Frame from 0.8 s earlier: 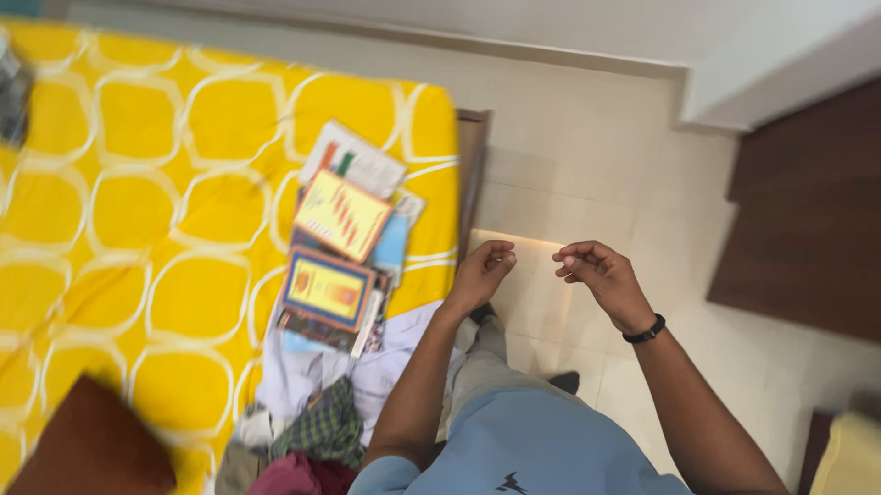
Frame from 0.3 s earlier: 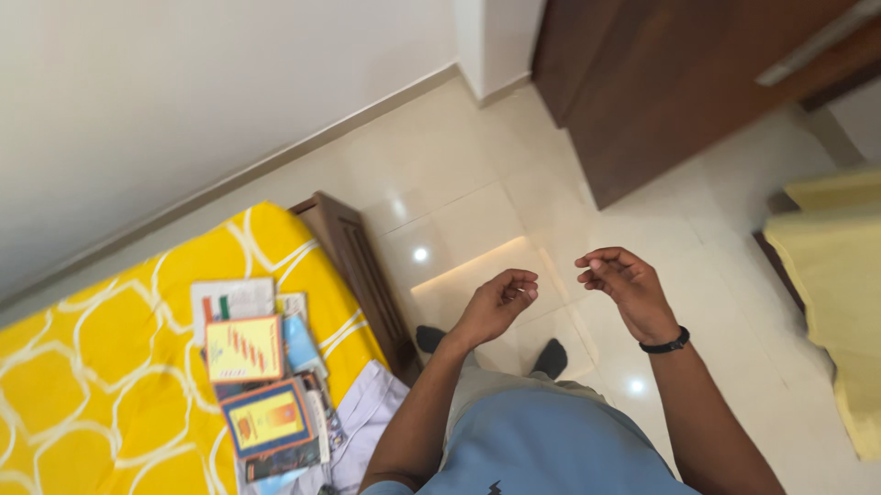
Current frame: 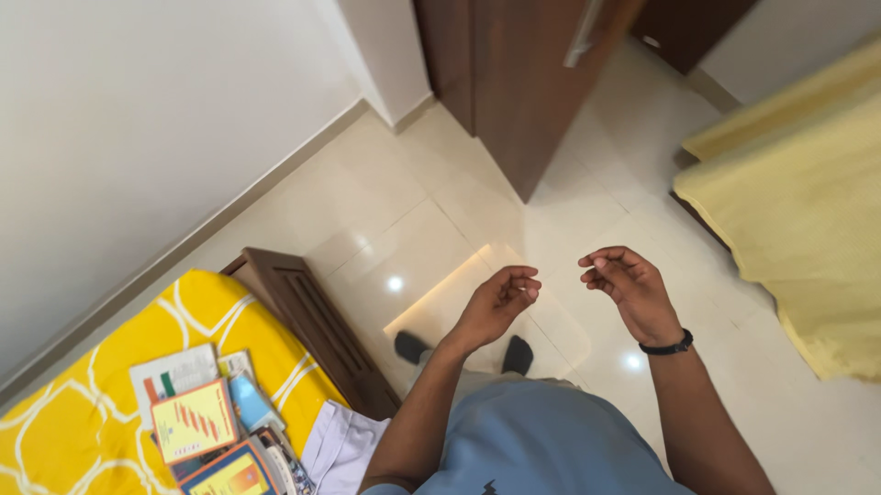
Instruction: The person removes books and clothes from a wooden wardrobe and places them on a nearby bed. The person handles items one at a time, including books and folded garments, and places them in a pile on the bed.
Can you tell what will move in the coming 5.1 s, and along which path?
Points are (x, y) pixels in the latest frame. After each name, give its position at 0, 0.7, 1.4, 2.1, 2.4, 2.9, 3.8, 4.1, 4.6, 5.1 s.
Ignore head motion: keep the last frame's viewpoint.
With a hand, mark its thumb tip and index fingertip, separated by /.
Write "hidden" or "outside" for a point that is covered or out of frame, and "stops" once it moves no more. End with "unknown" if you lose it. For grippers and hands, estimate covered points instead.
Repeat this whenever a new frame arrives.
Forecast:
left hand: (535, 290)/(537, 274) (698, 171)/(699, 162) outside outside outside outside outside outside outside outside
right hand: (602, 262)/(594, 259) (753, 157)/(741, 156) outside outside outside outside outside outside outside outside

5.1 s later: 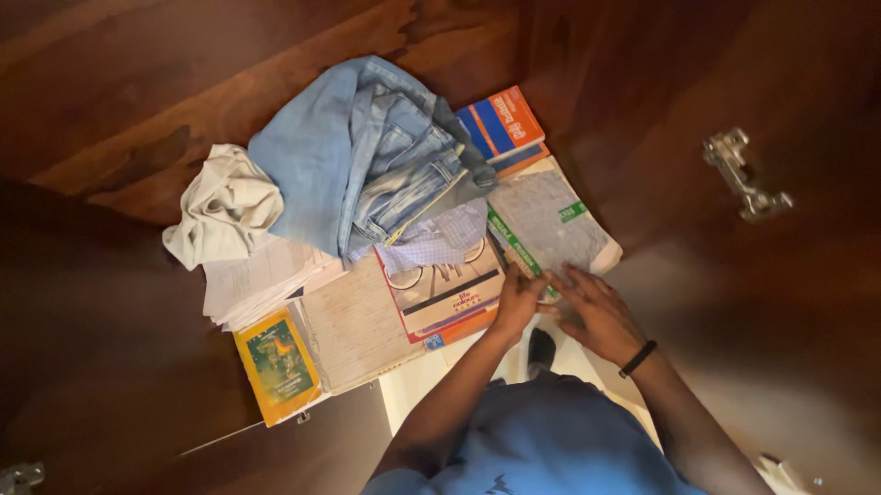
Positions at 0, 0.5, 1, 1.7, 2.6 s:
worn grey-blue book with green spine: (549, 230) (551, 287) (580, 382) (490, 467) outside
left hand: (545, 276)/(529, 258) (542, 345)/(537, 311) outside/(538, 455) outside outside
right hand: (559, 318)/(554, 274) (582, 353)/(598, 325) (619, 468)/(608, 436) outside outside

